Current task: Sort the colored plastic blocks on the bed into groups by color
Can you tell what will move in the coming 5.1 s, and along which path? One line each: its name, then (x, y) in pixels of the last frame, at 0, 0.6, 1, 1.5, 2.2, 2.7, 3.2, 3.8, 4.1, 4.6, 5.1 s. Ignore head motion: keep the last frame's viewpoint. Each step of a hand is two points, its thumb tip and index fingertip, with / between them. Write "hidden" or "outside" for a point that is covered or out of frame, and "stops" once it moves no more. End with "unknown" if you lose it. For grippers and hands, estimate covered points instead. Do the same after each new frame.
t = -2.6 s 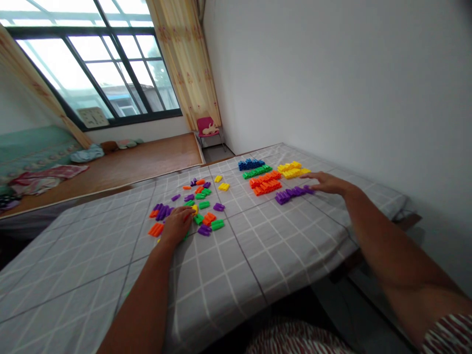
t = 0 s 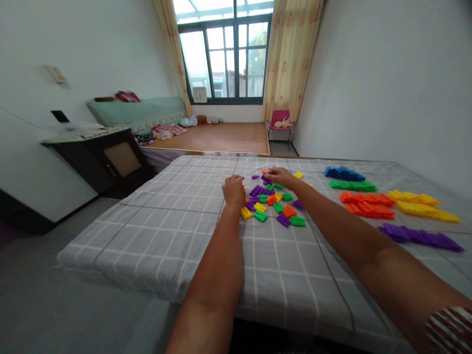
purple plastic block: (298, 205) (298, 205) (298, 205) (298, 205) (303, 211) (324, 215) (325, 216) (335, 210) (440, 218) (424, 248) (426, 251)
purple plastic block: hidden hidden hidden hidden (286, 189) (309, 213) (313, 215) (323, 210) (423, 218) (406, 245) (414, 249)
left hand: (242, 185)/(246, 180) (252, 193)/(259, 185) (256, 186)/(260, 182) (269, 194)/(272, 190) (283, 191)/(288, 183) (319, 221)/(308, 207) (313, 221)/(315, 210) (300, 206)/(304, 205) (302, 206)/(304, 205) (302, 206)/(304, 204) (290, 187)/(293, 185)
right hand: (263, 177)/(265, 178) (268, 193)/(259, 187) (267, 186)/(265, 184) (284, 190)/(282, 190) (310, 213)/(302, 207) (329, 223)/(325, 211) (327, 227)/(319, 210) (335, 221)/(328, 206) (432, 227)/(421, 212) (426, 260)/(410, 239) (418, 243)/(412, 231)

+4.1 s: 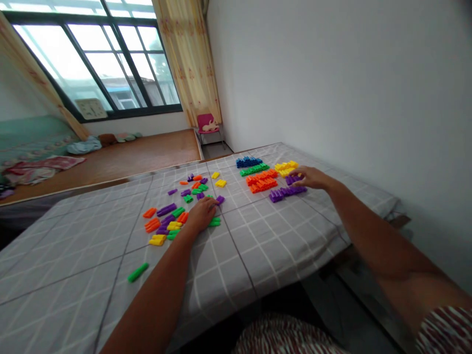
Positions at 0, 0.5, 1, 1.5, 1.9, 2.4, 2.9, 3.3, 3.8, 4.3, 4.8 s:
purple plastic block: (296, 178) (295, 200) (293, 203) (296, 201) (296, 201) (296, 201) (296, 201) (296, 201) (296, 201) hidden hidden
purple plastic block: (290, 181) (287, 203) (288, 205) (289, 203) (289, 203) (289, 203) (289, 203) (289, 203) (289, 203) hidden hidden
purple plastic block: (220, 200) (220, 200) (220, 200) (223, 200) (226, 199) (226, 198) (245, 171) (304, 197) (303, 196) (303, 201) (303, 201)
purple plastic block: hidden hidden hidden (200, 199) (196, 205) (199, 199) (245, 192) (282, 205) stops
left hand: (216, 208)/(220, 205) (215, 207)/(220, 204) (199, 195)/(203, 192) (171, 204)/(179, 199) (192, 203)/(199, 199) (197, 199)/(201, 199) (243, 200)/(242, 184) (285, 211)/(281, 204) (284, 211)/(280, 205) (227, 204)/(228, 203) (168, 217)/(170, 208)
right hand: (292, 186)/(287, 178) (294, 209)/(287, 199) (286, 201)/(283, 194) unknown

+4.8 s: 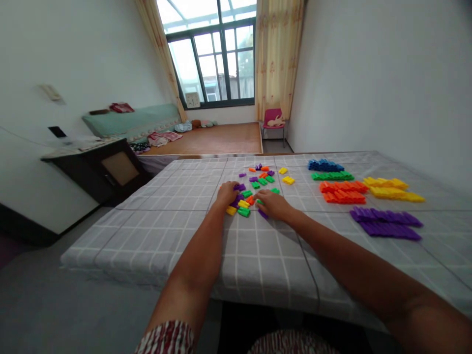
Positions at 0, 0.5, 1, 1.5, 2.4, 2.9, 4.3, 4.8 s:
purple plastic block: (240, 187) (259, 191) (282, 197) (285, 197) (396, 212) (407, 221) hidden hidden
purple plastic block: hidden hidden (259, 195) (258, 196) (328, 206) (381, 221) hidden hidden
purple plastic block: (263, 213) (263, 213) (263, 213) (263, 213) (263, 213) (263, 213) (265, 203) (269, 203)
narrow green plastic block: (218, 225) (218, 225) (218, 225) (218, 225) (218, 225) (218, 225) (218, 225) (257, 215)
left hand: (238, 192)/(240, 186) (261, 196)/(261, 189) (256, 197)/(260, 193) (255, 200)/(263, 194) (324, 212)/(330, 207) (378, 231)/(379, 221) (237, 191)/(241, 188) (237, 190)/(240, 182)
right hand: (258, 204)/(254, 202) (265, 195)/(262, 192) (281, 193)/(280, 195) (282, 203)/(279, 196) (381, 218)/(376, 209) (396, 226)/(395, 218) (263, 212)/(259, 204) (257, 213)/(251, 211)

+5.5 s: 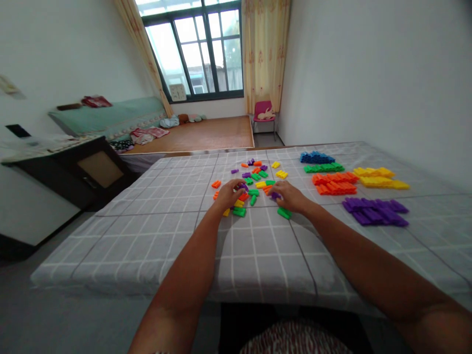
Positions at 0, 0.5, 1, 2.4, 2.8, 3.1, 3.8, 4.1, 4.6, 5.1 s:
purple plastic block: (275, 196) (282, 195) (282, 193) (401, 194) (399, 201) (395, 202) hidden hidden hidden hidden
purple plastic block: (243, 186) (245, 193) (241, 195) (383, 189) (378, 193) (381, 196) hidden hidden hidden hidden
left hand: (244, 190)/(246, 184) (243, 191)/(243, 190) (239, 202)/(247, 192) (374, 197)/(375, 192) (371, 202)/(370, 196) (375, 202)/(372, 193) (228, 178)/(230, 177) (229, 189)/(232, 187) (232, 189)/(236, 188) (232, 188)/(236, 188)
right hand: (278, 199)/(269, 196) (280, 200)/(277, 193) (280, 199)/(275, 192) (395, 202)/(388, 188) (391, 207)/(379, 191) (400, 197)/(389, 186) (351, 185)/(342, 178) (276, 183)/(269, 181) (256, 160)/(259, 164) (251, 168)/(248, 164)

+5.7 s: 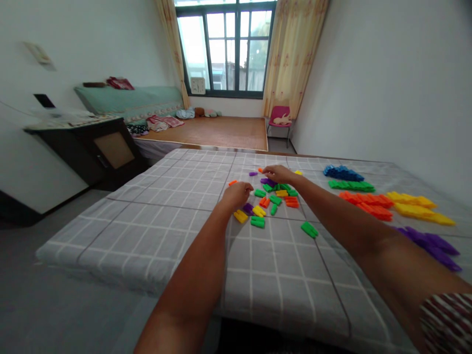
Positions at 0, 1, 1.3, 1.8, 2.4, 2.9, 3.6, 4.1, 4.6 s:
purple plastic block: hidden (283, 196) (284, 197) (280, 194) (276, 191) (341, 206) (469, 208) (467, 228) (448, 229)
purple plastic block: (249, 208) (249, 204) (254, 202) (252, 195) hidden hidden hidden hidden hidden
left hand: (248, 191)/(253, 191) (249, 211)/(254, 205) (257, 210)/(257, 203) (251, 203)/(253, 198) (260, 194)/(261, 190) (272, 195)/(270, 192) (312, 189)/(308, 182) (401, 226)/(407, 217) (406, 232)/(408, 222)
right hand: (267, 176)/(262, 176) (285, 204)/(278, 195) (283, 203)/(278, 196) (281, 187)/(274, 185) (277, 200)/(267, 186) (336, 212)/(327, 203) (457, 211)/(451, 199) (458, 234)/(445, 217) (440, 238)/(423, 221)

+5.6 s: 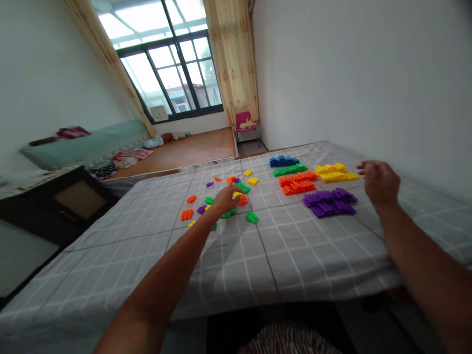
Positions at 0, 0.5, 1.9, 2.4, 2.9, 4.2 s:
green two-prong plastic block: hidden (234, 205) (241, 203) (277, 170) (277, 173) (292, 165)
left hand: (240, 196)/(243, 193) (216, 203)/(220, 202) stops
right hand: (366, 167)/(356, 160) (250, 187)/(245, 187) (239, 211)/(231, 201) (274, 170)/(274, 166) (269, 173)/(266, 169) (294, 168)/(285, 160)

